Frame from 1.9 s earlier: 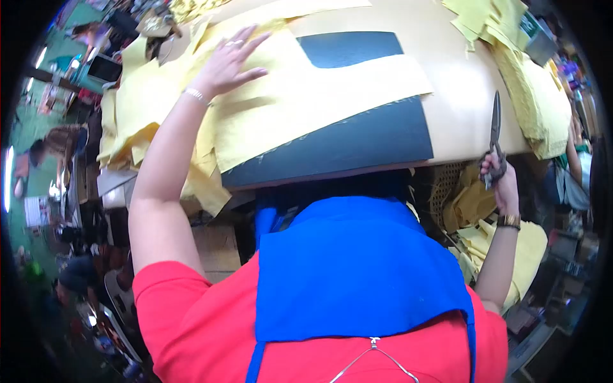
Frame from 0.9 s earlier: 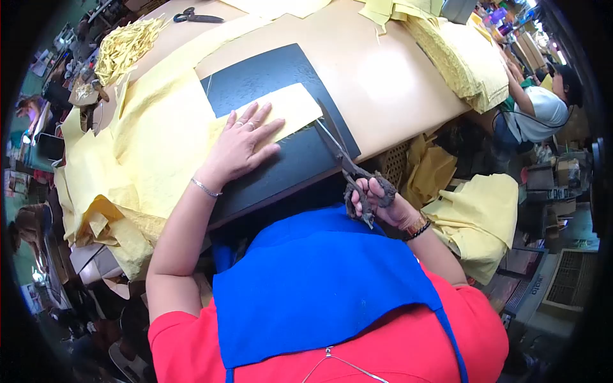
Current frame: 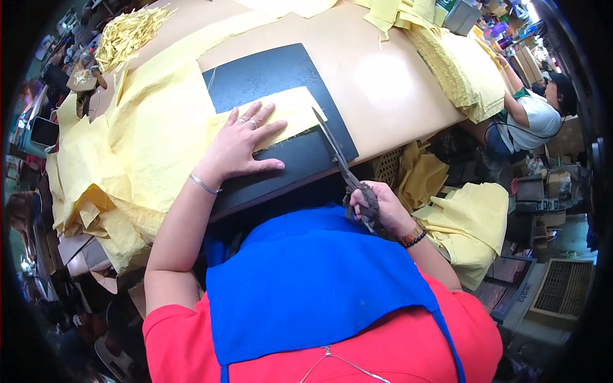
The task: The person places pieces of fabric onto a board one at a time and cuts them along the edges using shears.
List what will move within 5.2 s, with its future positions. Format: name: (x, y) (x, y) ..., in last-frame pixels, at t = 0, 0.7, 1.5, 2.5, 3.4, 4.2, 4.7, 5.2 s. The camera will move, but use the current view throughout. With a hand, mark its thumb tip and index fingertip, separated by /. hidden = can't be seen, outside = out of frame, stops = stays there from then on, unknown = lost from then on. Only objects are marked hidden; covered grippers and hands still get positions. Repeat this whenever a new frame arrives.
large dark metal shears: (347, 172) (344, 164) (343, 161) (386, 130) (341, 170) (339, 189) (343, 190) (336, 185)
yellow fabric piece with two straps: hidden (175, 122) (173, 127) (197, 112) (185, 105) (193, 115) (193, 115) (196, 107)
right hand: (353, 192)/(352, 201) (347, 181)/(345, 190) (347, 178)/(346, 189) (387, 145)/(380, 153) (361, 194)/(362, 198) (370, 214)/(370, 214) (374, 217)/(378, 217) (366, 212)/(368, 211)

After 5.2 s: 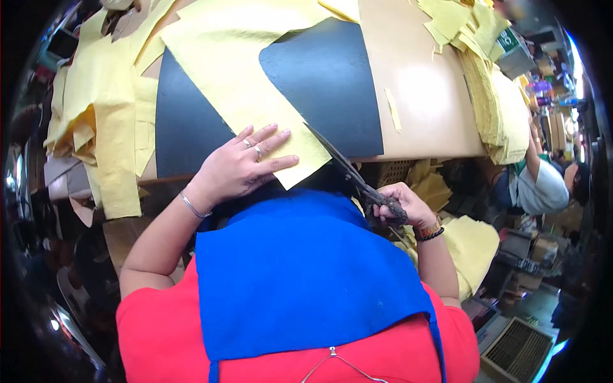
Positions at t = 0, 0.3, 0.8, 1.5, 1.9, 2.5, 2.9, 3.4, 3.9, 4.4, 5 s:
large dark metal shears: (354, 176) (355, 177) (349, 171) (335, 157) (339, 161) (335, 158) (335, 158) (332, 155) (328, 151) stops
yellow fabric piece with two straps: (235, 48) (235, 45) (231, 47) (233, 45) (243, 31) (250, 34) (252, 35) (255, 37) (258, 38) hidden hidden
left hand: (267, 172)/(297, 159) (270, 174)/(299, 159) (272, 179)/(299, 163) (267, 181)/(299, 166) (263, 135)/(245, 82) (264, 142)/(239, 84) unknown
right hand: (377, 213)/(378, 213) (377, 213)/(378, 214) (369, 207)/(371, 208) (352, 192)/(357, 194) (357, 194)/(361, 199) (353, 192)/(356, 197) (352, 191)/(357, 197) (350, 189)/(354, 194) (345, 183)/(347, 188) stops

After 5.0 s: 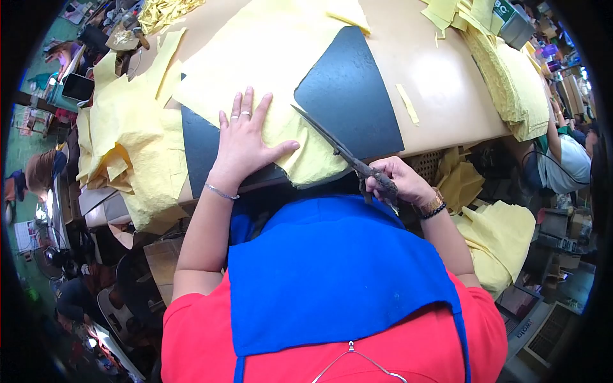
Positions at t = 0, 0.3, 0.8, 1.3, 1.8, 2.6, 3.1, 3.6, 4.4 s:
large dark metal shears: (347, 156) (345, 154) (349, 156) (345, 149) (349, 153) (359, 157) (360, 155) (360, 154) (359, 149)
yellow fabric piece with two straps: hidden hidden hidden (267, 57) (258, 73) (256, 88) (257, 102) (259, 104) (262, 108)
right hand: (366, 183)/(370, 189) (363, 179)/(367, 186) (365, 181)/(369, 189) (360, 175)/(364, 184) (364, 176)/(365, 185) (374, 183)/(373, 191) (371, 179)/(371, 189) (369, 177)/(370, 187) (366, 169)/(367, 182)

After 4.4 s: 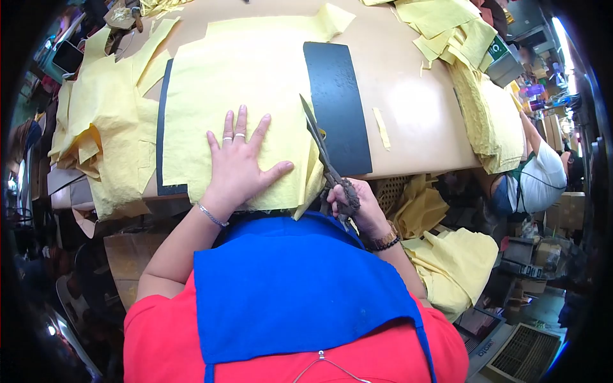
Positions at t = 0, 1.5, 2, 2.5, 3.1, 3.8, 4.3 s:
yellow fabric piece with two straps: (239, 113) hidden hidden (248, 111) stops
right hand: (333, 188)/(332, 200) (334, 187)/(332, 200) (336, 190)/(335, 202) (339, 186)/(337, 198) (341, 185)/(340, 198) (343, 181)/(343, 197) (344, 181)/(342, 197)

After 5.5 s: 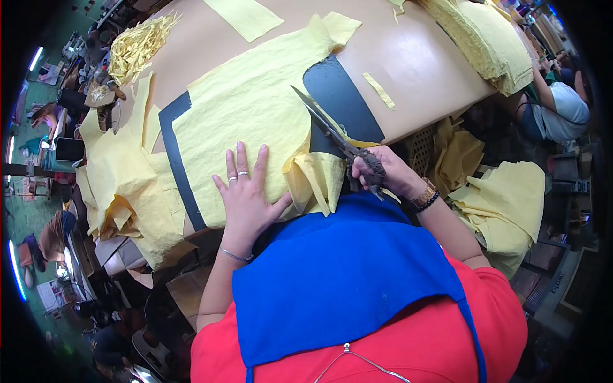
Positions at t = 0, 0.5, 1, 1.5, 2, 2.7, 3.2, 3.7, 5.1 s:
yellow fabric piece with two straps: hidden (246, 131) (255, 137) (259, 143) (267, 140) (272, 138) (273, 141) (274, 143) (284, 155)
right hand: (353, 160)/(359, 175) (352, 166)/(357, 179) (351, 161)/(353, 181) (348, 167)/(354, 184) (348, 177)/(352, 189) (348, 170)/(351, 188) stops

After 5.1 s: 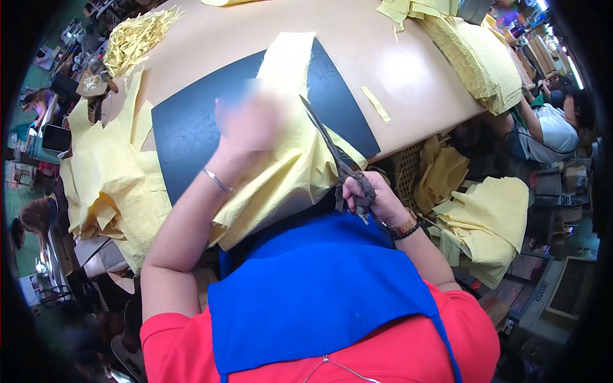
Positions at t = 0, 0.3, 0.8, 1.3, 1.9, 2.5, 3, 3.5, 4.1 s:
large dark metal shears: (339, 163) (336, 159) (336, 156) (338, 158) (336, 158) (331, 159) (330, 158) (332, 158) (339, 149)
yellow fabric piece with two straps: (281, 163) (282, 162) (288, 167) (295, 172) (289, 166) (285, 172) (287, 171) (290, 172) (289, 162)
right hand: (348, 179)/(349, 197) (347, 177)/(348, 195) (345, 175)/(345, 193) (344, 174)/(343, 192) (340, 178)/(340, 193) (338, 175)/(338, 193) (335, 177)/(335, 193) (336, 174)/(335, 191) (358, 163)/(345, 184)

